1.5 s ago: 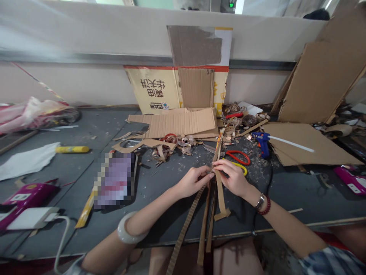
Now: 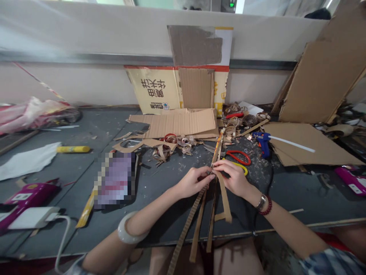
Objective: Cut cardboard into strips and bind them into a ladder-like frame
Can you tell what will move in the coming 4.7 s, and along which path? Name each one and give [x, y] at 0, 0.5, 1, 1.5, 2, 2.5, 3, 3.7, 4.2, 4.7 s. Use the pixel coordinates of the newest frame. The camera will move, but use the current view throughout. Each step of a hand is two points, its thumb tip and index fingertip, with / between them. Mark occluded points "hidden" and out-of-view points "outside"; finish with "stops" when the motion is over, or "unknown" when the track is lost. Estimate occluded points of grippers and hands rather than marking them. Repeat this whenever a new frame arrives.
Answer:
thin brown paper liner strip: [226, 202] [231, 197] [223, 200] [228, 202] [231, 201] [227, 206] [228, 204] [230, 209] [223, 210] [224, 211]

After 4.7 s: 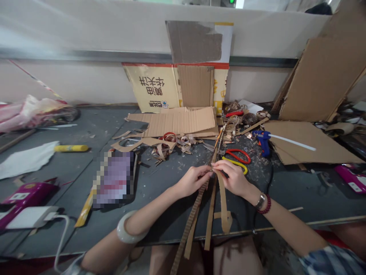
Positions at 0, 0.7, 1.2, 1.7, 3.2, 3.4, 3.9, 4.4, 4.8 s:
thin brown paper liner strip: [224, 209] [217, 213] [223, 210] [230, 209] [235, 210] [229, 210] [223, 214] [231, 214] [224, 217]

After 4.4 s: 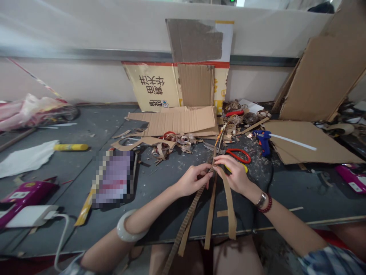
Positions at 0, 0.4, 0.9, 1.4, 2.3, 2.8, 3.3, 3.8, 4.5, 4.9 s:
corrugated cardboard strip: [190, 212] [190, 212] [189, 214] [186, 221] [187, 221] [187, 222] stops
thin brown paper liner strip: [231, 214] [224, 216] [233, 216] [234, 222] [223, 226] [229, 227] [225, 229] [219, 228] [214, 229] [213, 227]

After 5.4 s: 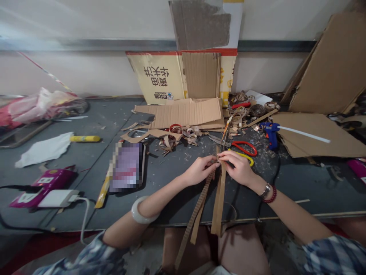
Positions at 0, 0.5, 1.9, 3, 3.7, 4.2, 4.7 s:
thin brown paper liner strip: [219, 215] [220, 215] [217, 214] [213, 215] stops
right hand: [223, 162]/[219, 162] [225, 160]/[222, 161] [225, 161]/[220, 162] [223, 161]/[220, 161] [225, 156]/[226, 157] [223, 160]/[221, 161] [226, 156]/[226, 158]

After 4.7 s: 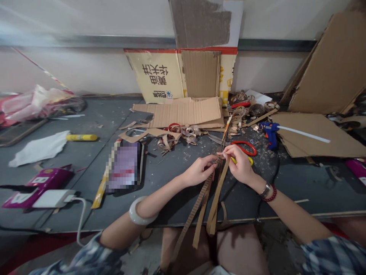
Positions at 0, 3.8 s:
corrugated cardboard strip: [195, 209] [183, 191]
left hand: [218, 166]/[222, 163] [202, 137]/[206, 135]
right hand: [226, 156]/[226, 158] [228, 149]/[239, 157]

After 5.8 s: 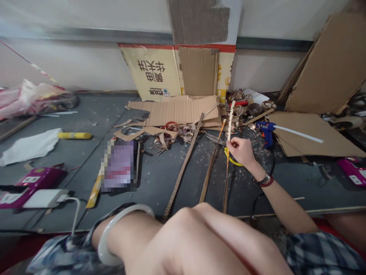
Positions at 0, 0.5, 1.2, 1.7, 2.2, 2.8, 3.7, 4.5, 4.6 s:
cardboard strip with yellow printed face: [228, 160] [230, 157] [229, 151] [211, 123] [179, 113] [180, 115] [182, 119] [188, 117] [189, 116]
right hand: [228, 141]/[230, 149] [229, 137]/[225, 136] [234, 134]/[229, 129] [225, 139]/[225, 148] [211, 163]/[208, 164] [209, 167]/[206, 167] [210, 167]/[206, 170] [209, 171]/[207, 175] [209, 172]/[206, 176]

